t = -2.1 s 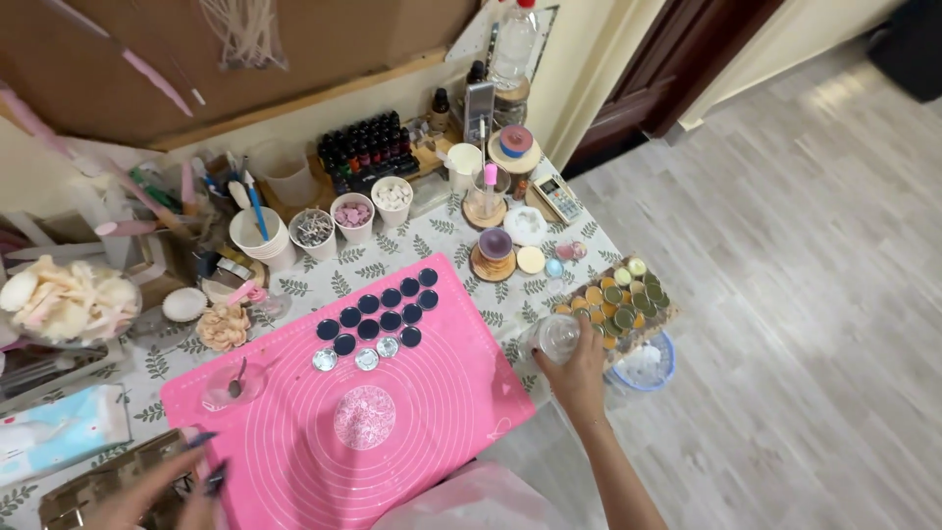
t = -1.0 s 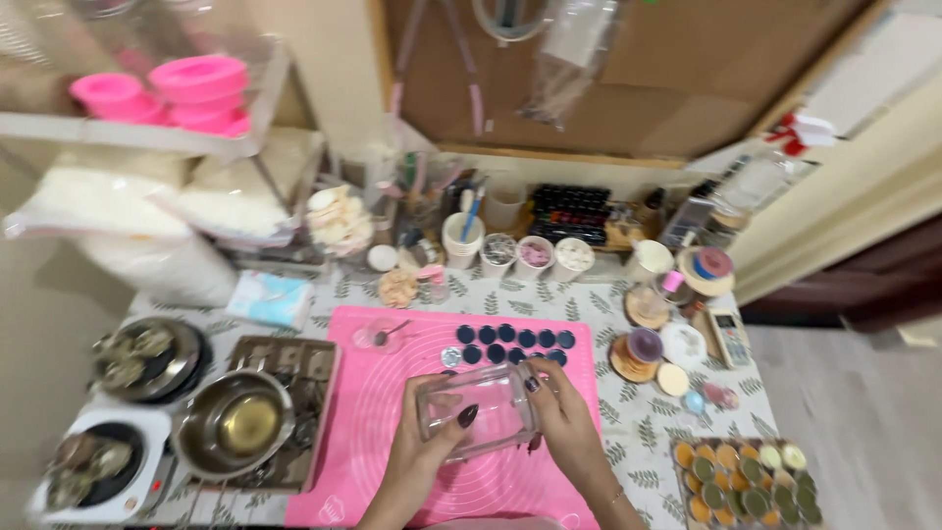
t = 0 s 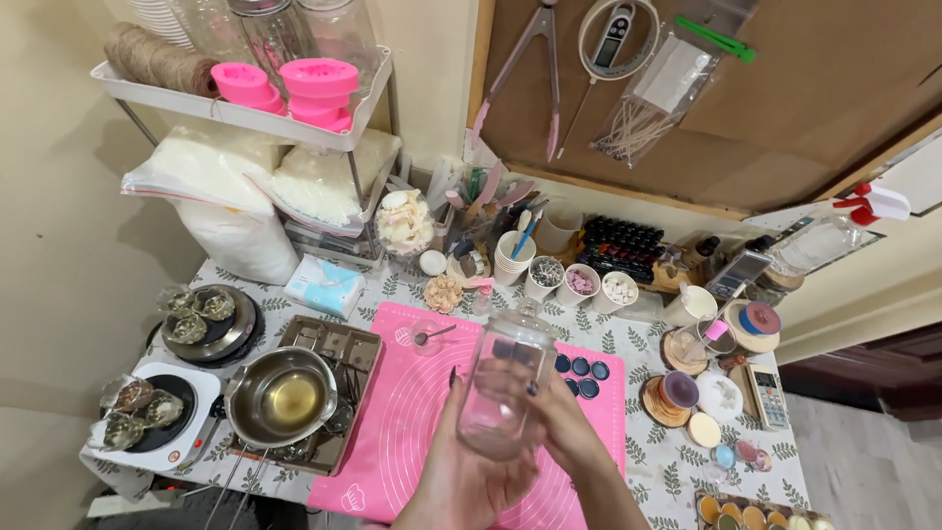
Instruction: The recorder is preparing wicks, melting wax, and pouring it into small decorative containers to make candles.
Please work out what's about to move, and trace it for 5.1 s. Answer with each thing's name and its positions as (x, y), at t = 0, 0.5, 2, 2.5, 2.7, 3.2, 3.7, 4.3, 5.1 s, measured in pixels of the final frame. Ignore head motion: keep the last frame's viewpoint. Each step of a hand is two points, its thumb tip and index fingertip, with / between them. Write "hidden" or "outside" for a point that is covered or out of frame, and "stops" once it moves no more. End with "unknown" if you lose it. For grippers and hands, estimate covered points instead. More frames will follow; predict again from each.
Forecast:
clear glass jar: (505, 383) (480, 417) (532, 500) (640, 351) (647, 339) (660, 330) stops
left hand: (454, 385)/(527, 412) (379, 458)/(397, 421) (232, 395)/(257, 387) (348, 392)/(358, 409) (370, 395)/(379, 396) (459, 444)/(463, 425) (461, 433)/(460, 429) (223, 480)/(215, 467) (193, 448)/(155, 405)
right hand: (534, 376)/(510, 348) (519, 373)/(455, 378) (583, 494)/(563, 449) (635, 352)/(682, 348) (634, 335)/(681, 333) (635, 345)/(682, 334) (549, 451)/(555, 434) (470, 347)/(488, 331) (519, 336)/(527, 334)

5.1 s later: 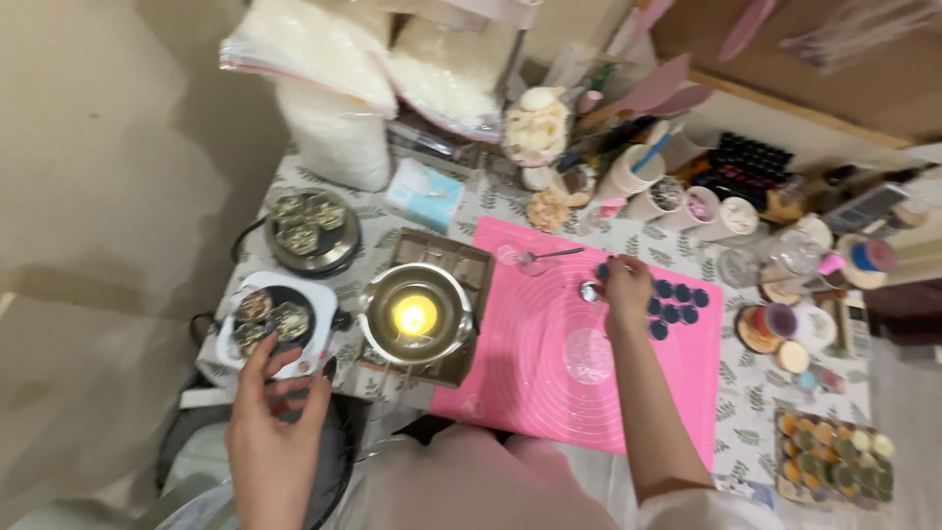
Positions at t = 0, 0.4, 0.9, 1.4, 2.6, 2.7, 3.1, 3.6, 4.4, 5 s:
black tweezers: hidden hidden hidden (479, 292) (753, 310) (761, 311) (742, 343) (686, 336) (352, 219) (338, 226)
paper cup of wicks with metal tabs: (662, 197) (662, 197) (662, 197) (662, 197) (624, 191) (622, 194) (639, 199) (635, 273) (196, 376) (211, 353)
left hand: (323, 380)/(271, 335) (388, 362)/(344, 318) (444, 337)/(406, 293) (372, 371)/(338, 333) (627, 226)/(601, 198) (631, 223)/(605, 194) (647, 221)/(622, 190) (650, 298)/(608, 254) (261, 370)/(176, 362) (271, 355)/(194, 337)
right hand: (613, 257)/(618, 255) (668, 235)/(644, 246) (478, 322)/(485, 306) (483, 308)/(491, 305) (760, 332)/(748, 327) (767, 331)/(754, 326) (737, 359)/(729, 353) (695, 350)/(678, 354) (362, 223)/(358, 212) (348, 223)/(346, 218)

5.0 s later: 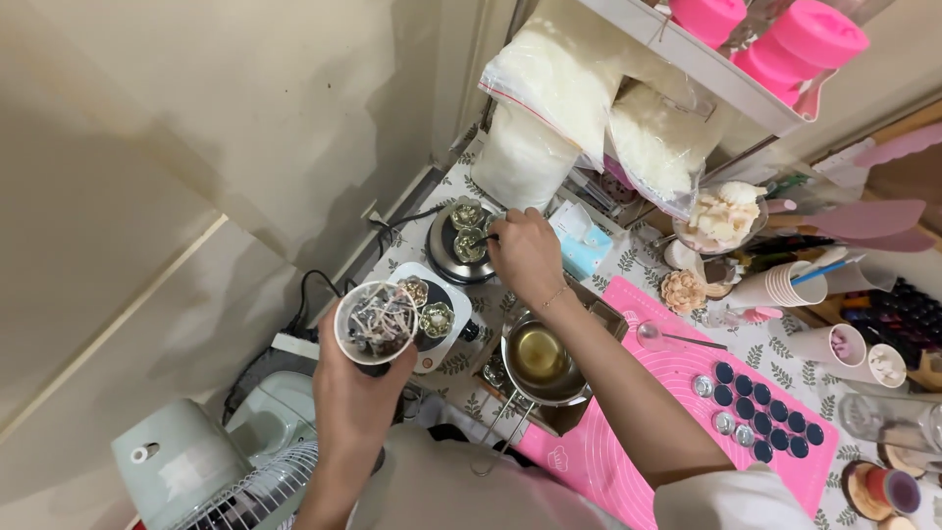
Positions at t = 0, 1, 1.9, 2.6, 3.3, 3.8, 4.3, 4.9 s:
black tweezers: (484, 240) (490, 239) (499, 234) (479, 298) (503, 284) (525, 226) (452, 273) (434, 282)
paper cup of wicks with metal tabs: (375, 324) (353, 322) (390, 307) (419, 293) (422, 274) (401, 265) (310, 264) (315, 287)
left hand: (412, 343)/(354, 298) (393, 340)/(337, 295) (421, 331)/(374, 284) (444, 320)/(398, 275) (452, 301)/(409, 267) (428, 294)/(380, 255) (350, 288)/(291, 258) (354, 305)/(300, 275)
right hand: (494, 241)/(494, 236) (499, 244)/(500, 240) (504, 242)/(507, 234) (496, 310)/(496, 296) (528, 300)/(522, 278) (538, 231)/(543, 221) (464, 279)/(462, 268) (439, 287)/(445, 283)

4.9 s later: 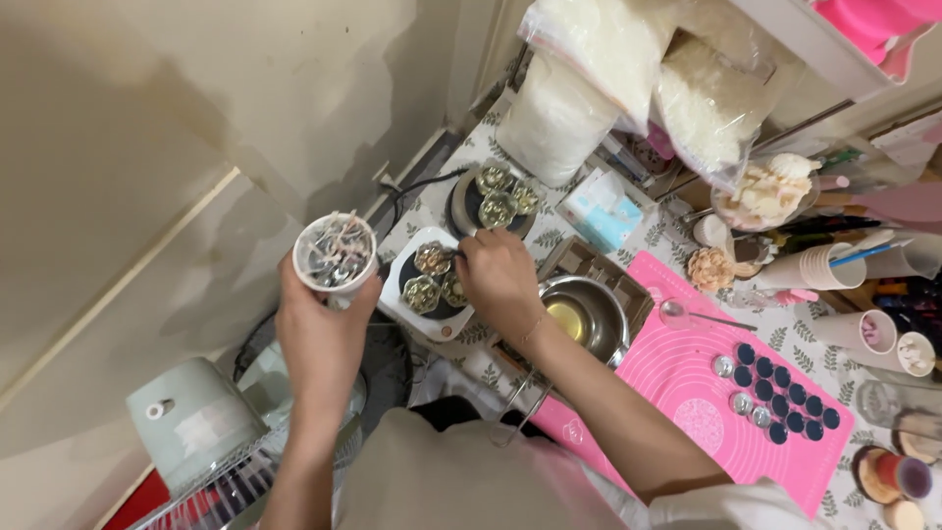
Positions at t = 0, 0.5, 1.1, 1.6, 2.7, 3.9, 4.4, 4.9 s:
black tweezers: (455, 255) (455, 253) (450, 260) (458, 257) (454, 290) (452, 291) (445, 294) (442, 292)
paper cup of wicks with metal tabs: (336, 255) (330, 266) (329, 277) (350, 276) (352, 272) (338, 290) (338, 297) (335, 300)
left hand: (374, 276)/(318, 242) (368, 288)/(311, 254) (369, 295)/(315, 266) (384, 301)/(326, 263) (386, 297)/(327, 263) (372, 311)/(312, 281) (374, 319)/(317, 291) (372, 320)/(314, 289)
right hand: (460, 260)/(466, 256) (462, 256)/(464, 252) (459, 262)/(463, 258) (470, 265)/(473, 258) (460, 298)/(461, 287) (466, 298)/(462, 284) (454, 301)/(454, 289) (454, 297)/(454, 288)

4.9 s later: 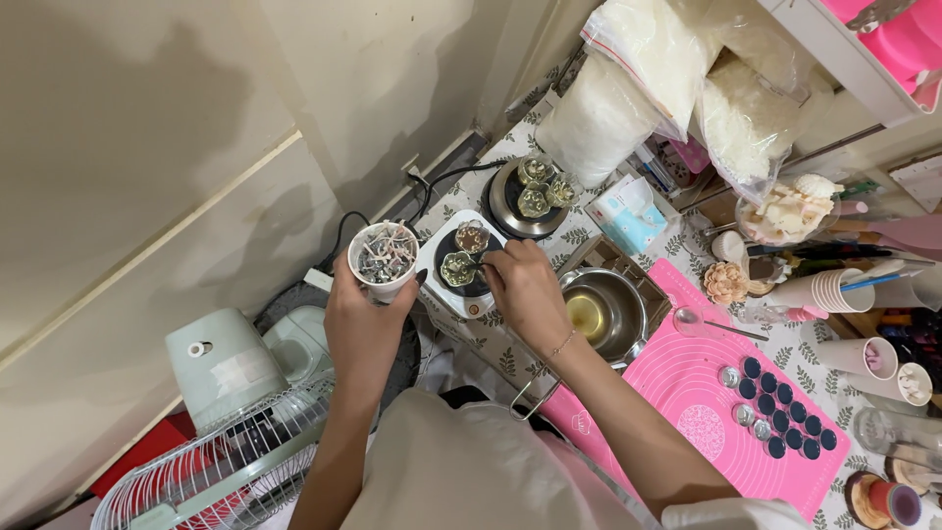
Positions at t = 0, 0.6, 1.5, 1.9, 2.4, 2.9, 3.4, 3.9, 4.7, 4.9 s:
black tweezers: (477, 265) (478, 266) (480, 266) (487, 261) (467, 261) (529, 265) (511, 262) stops
right hand: (487, 271)/(488, 263) (484, 272)/(484, 265) (491, 268)/(492, 261) (500, 265)/(500, 257) (478, 270)/(478, 255) (539, 268)/(542, 261) (521, 266)/(523, 260) stops

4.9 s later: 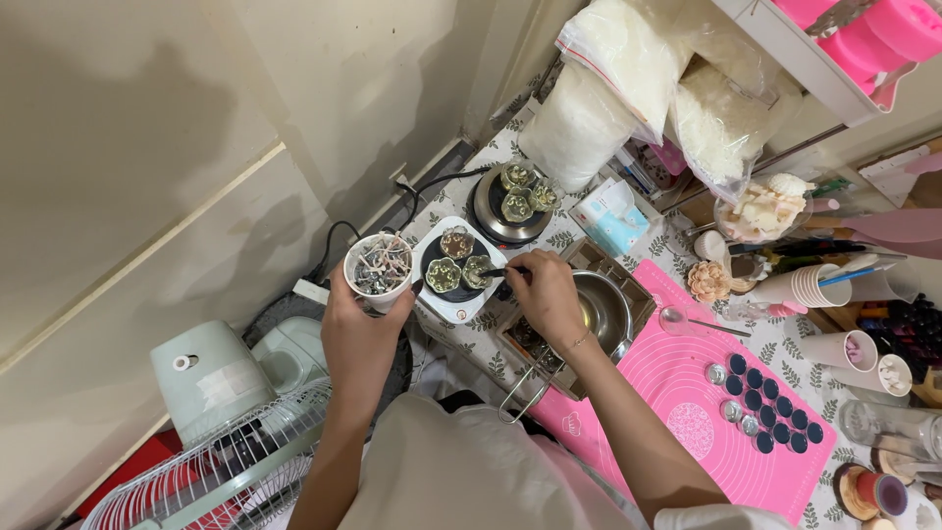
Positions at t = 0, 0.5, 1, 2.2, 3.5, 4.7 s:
black tweezers: (497, 272) (499, 272) (525, 246) (561, 203) (539, 223) hidden
paper cup of wicks with metal tabs: (378, 268) (378, 267) (373, 269) (394, 237) (482, 222) (437, 214)
left hand: (410, 290)/(361, 257) (410, 289)/(359, 255) (406, 290)/(363, 257) (424, 260)/(381, 224) (496, 260)/(456, 201) (462, 244)/(414, 190)
right hand: (510, 273)/(512, 268) (509, 274)/(512, 269) (548, 251)/(550, 244) (571, 203)/(576, 200) (557, 238)/(554, 227) (546, 178)/(549, 190)

